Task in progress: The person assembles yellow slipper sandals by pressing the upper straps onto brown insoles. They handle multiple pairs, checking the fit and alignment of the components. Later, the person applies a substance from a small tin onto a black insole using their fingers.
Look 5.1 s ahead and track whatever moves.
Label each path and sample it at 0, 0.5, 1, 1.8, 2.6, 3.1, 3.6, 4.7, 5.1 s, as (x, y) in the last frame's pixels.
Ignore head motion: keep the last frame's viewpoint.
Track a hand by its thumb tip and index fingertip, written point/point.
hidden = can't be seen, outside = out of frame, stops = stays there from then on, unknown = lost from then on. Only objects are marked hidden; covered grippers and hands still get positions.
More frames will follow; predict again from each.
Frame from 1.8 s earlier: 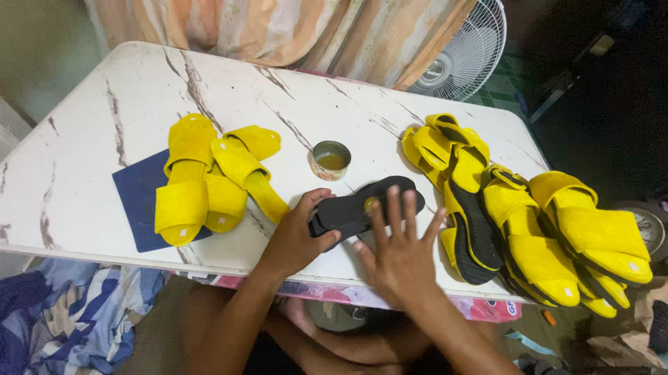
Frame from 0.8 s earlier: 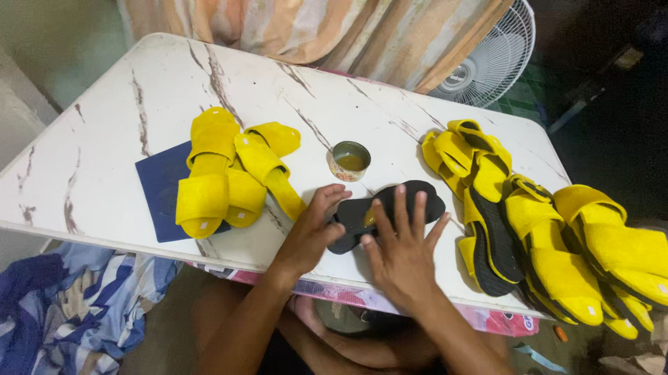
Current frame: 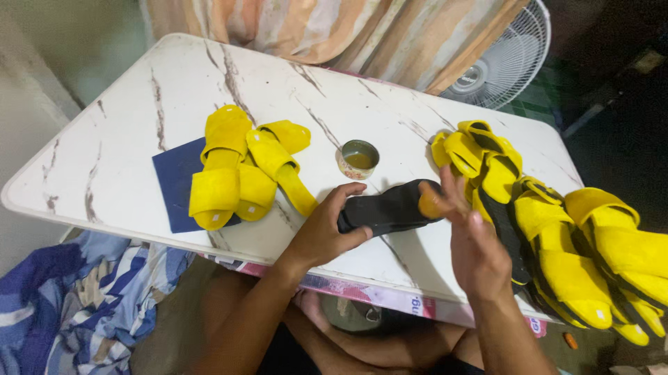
black insole: (390, 205) (364, 151) (325, 131) (316, 137) stops
left hand: (365, 232)/(361, 191) (345, 186)/(318, 150) (329, 158)/(300, 125) (374, 243)/(369, 205) (371, 239)/(358, 199) (368, 238)/(357, 199) (368, 237)/(350, 195) (312, 193)/(322, 177) (363, 235)/(343, 183)
right hand: (519, 207)/(464, 178) (483, 193)/(452, 165) (442, 208)/(437, 163) (409, 221)/(426, 183) (416, 221)/(440, 197) (405, 210)/(410, 190) (367, 236)/(380, 202) (339, 237)/(333, 214) (397, 235)/(420, 168)

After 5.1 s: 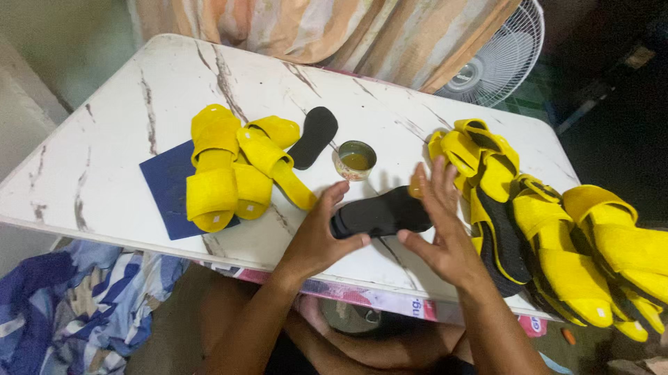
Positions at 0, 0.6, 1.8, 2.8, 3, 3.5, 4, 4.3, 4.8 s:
black insole: (384, 211) (390, 214) (390, 214) (391, 209) (391, 209) (387, 210) (380, 210) (373, 212) (370, 210)
left hand: (364, 238)/(343, 186) (366, 242)/(349, 189) (365, 242)/(349, 191) (326, 225)/(332, 188) (325, 221)/(334, 189) (365, 244)/(355, 194) (349, 231)/(341, 188) (342, 227)/(335, 187) (337, 226)/(330, 188)
right hand: (399, 238)/(422, 170) (402, 239)/(436, 208) (397, 228)/(408, 198) (340, 245)/(344, 205) (345, 254)/(340, 218) (441, 248)/(427, 200) (441, 243)/(434, 194) (413, 220)/(408, 194) (408, 252)/(421, 212)

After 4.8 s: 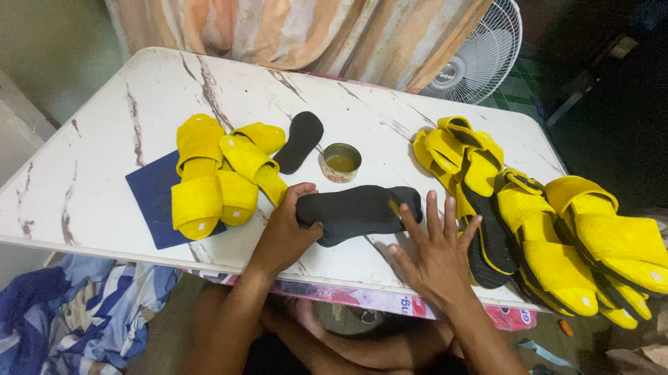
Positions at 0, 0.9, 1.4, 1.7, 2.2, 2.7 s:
black insole: (353, 207) (352, 210) (348, 206) (362, 206) (362, 207) (338, 105)
left hand: (320, 225)/(312, 188) (322, 229)/(316, 193) (321, 232)/(318, 192) (323, 235)/(319, 195) (323, 235)/(320, 197) (332, 139)/(305, 108)
right hand: (392, 247)/(404, 207) (381, 231)/(393, 188) (383, 262)/(377, 230) (479, 246)/(456, 196) (445, 239)/(429, 187) (401, 171)/(396, 124)

